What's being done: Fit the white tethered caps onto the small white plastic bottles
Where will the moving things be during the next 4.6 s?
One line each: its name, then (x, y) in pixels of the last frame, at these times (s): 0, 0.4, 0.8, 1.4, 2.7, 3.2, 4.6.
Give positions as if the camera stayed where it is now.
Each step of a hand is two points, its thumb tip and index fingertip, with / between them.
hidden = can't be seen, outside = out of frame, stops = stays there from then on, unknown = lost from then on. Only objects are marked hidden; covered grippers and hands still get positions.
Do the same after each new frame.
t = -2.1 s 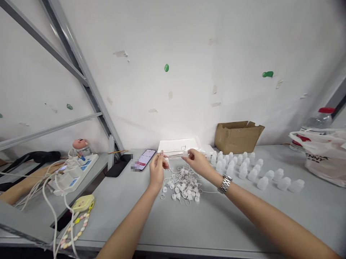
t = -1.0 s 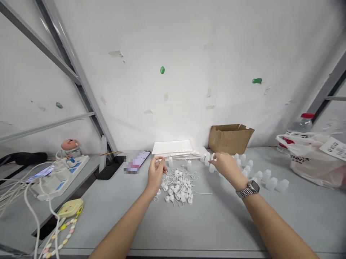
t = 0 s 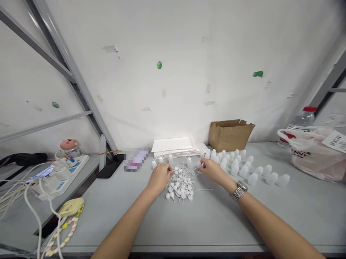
small white plastic bottle: (203, 165) (204, 160) (203, 157) (202, 158) (201, 160) (201, 160) (186, 166)
left hand: (172, 170)/(173, 173) (172, 169)/(173, 170) (172, 167)/(174, 167) (171, 165)/(172, 165) (181, 178)/(177, 177) (177, 174)/(175, 174) (177, 167)/(182, 160)
right hand: (200, 168)/(200, 167) (201, 164)/(203, 164) (202, 159)/(202, 158) (200, 160)/(201, 159) (199, 162)/(201, 163) (199, 163)/(202, 164) (186, 169)/(187, 170)

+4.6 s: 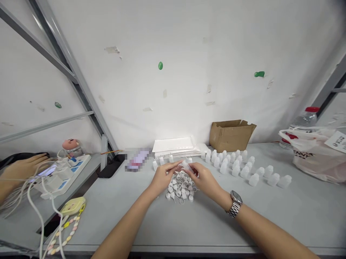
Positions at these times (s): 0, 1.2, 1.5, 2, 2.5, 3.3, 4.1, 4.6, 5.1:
left hand: (177, 167)/(183, 161) (179, 164)/(182, 164) (181, 163)/(185, 163) (178, 162)/(184, 162) stops
right hand: (187, 170)/(187, 171) (184, 175)/(182, 171) (183, 173)/(182, 172) (182, 171)/(183, 173) (186, 168)/(185, 178) (184, 171)/(187, 177) (185, 167)/(183, 176) (183, 171)/(183, 181) (185, 171)/(181, 178)

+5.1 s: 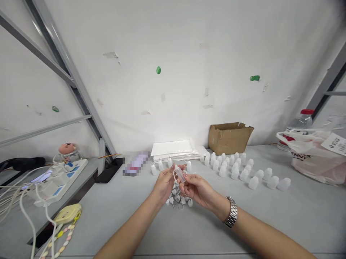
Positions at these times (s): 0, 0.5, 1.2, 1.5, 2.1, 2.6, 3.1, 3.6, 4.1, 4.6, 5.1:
small white plastic bottle: (181, 174) (188, 163) (193, 159) (189, 163) (182, 173) (181, 171) (182, 177) (183, 176) (181, 174) (181, 172) (182, 175)
white tethered cap: (176, 170) (173, 166) (178, 174) (177, 172) (176, 168) (167, 167) (179, 171) (179, 171) (168, 165) (169, 165) (177, 169)
left hand: (176, 164)/(183, 168) (172, 162)/(177, 163) (180, 175)/(182, 173) (181, 172)/(182, 173) (174, 164)/(175, 163) (169, 163)/(169, 157) (178, 166)/(184, 164) (179, 167)/(186, 168) (166, 163)/(168, 154) (167, 159)/(172, 156) (175, 166)/(183, 164)
right hand: (184, 175)/(180, 183) (191, 165)/(188, 172) (195, 159)/(190, 164) (190, 165)/(186, 170) (180, 176)/(183, 179) (184, 174)/(182, 182) (185, 177)/(182, 185) (185, 176)/(185, 185) (181, 177)/(183, 179) (182, 176)/(183, 181) (187, 174)/(185, 184)

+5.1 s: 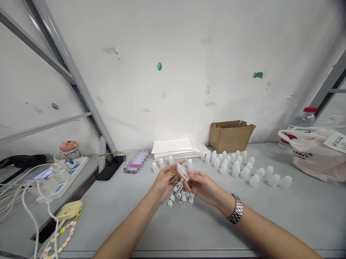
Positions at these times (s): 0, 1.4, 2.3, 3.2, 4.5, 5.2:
white tethered cap: (178, 167) (172, 167) (177, 167) (177, 167) (176, 174) (177, 171)
left hand: (177, 164)/(184, 162) (171, 160)/(173, 154) (176, 163)/(177, 163) (175, 163)/(176, 163) (168, 158)/(169, 155) (172, 163)/(174, 160)
right hand: (188, 172)/(186, 182) (179, 178)/(181, 180) (184, 170)/(185, 179) (183, 170)/(182, 173) (183, 171)/(190, 191) (183, 170)/(186, 183)

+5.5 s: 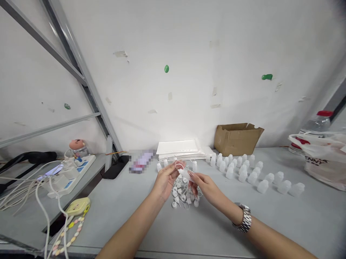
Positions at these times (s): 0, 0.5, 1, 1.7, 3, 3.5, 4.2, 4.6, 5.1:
small white plastic bottle: (187, 176) (188, 176) (188, 176) (189, 175) (190, 175) (209, 157) (203, 167) stops
white tethered cap: (182, 171) (182, 172) (182, 171) (183, 171) (184, 171) (203, 153) (203, 164) stops
left hand: (178, 164)/(180, 162) (176, 164)/(178, 162) (176, 164)/(178, 162) (177, 165)/(179, 164) (180, 163)/(183, 166) (178, 163)/(179, 160) (181, 175)/(183, 171) (182, 180)/(183, 181) (178, 179)/(181, 179)
right hand: (189, 172)/(190, 187) (189, 172)/(190, 187) (189, 172)/(189, 186) (189, 172)/(191, 186) (190, 173)/(193, 186) (204, 160)/(205, 160) (203, 169)/(205, 164) (224, 160)/(226, 160) (218, 163)/(220, 166)

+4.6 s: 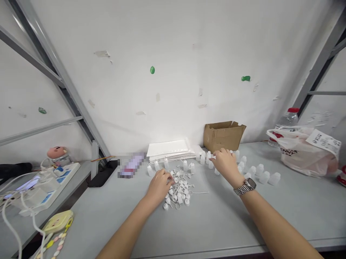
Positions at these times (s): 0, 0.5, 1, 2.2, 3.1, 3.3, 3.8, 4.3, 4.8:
small white plastic bottle: (211, 164) (207, 166) (203, 158) (182, 175) (180, 175) stops
white tethered cap: hidden hidden (170, 177) (166, 172) (169, 168) (172, 171) stops
left hand: (173, 181)/(174, 182) (169, 180)/(172, 180) (168, 179)/(171, 181) (168, 170)/(169, 172) (168, 163)/(174, 166) (169, 164)/(177, 166) (169, 164)/(177, 165) (171, 164)/(175, 164) (174, 168)/(177, 167)
right hand: (212, 158)/(214, 157) (207, 161)/(209, 163) (201, 160)/(206, 162) (179, 177)/(181, 181) (180, 179)/(183, 183) (181, 178)/(182, 180) (181, 175)/(183, 181) (178, 173)/(179, 175) (181, 177)/(177, 171)

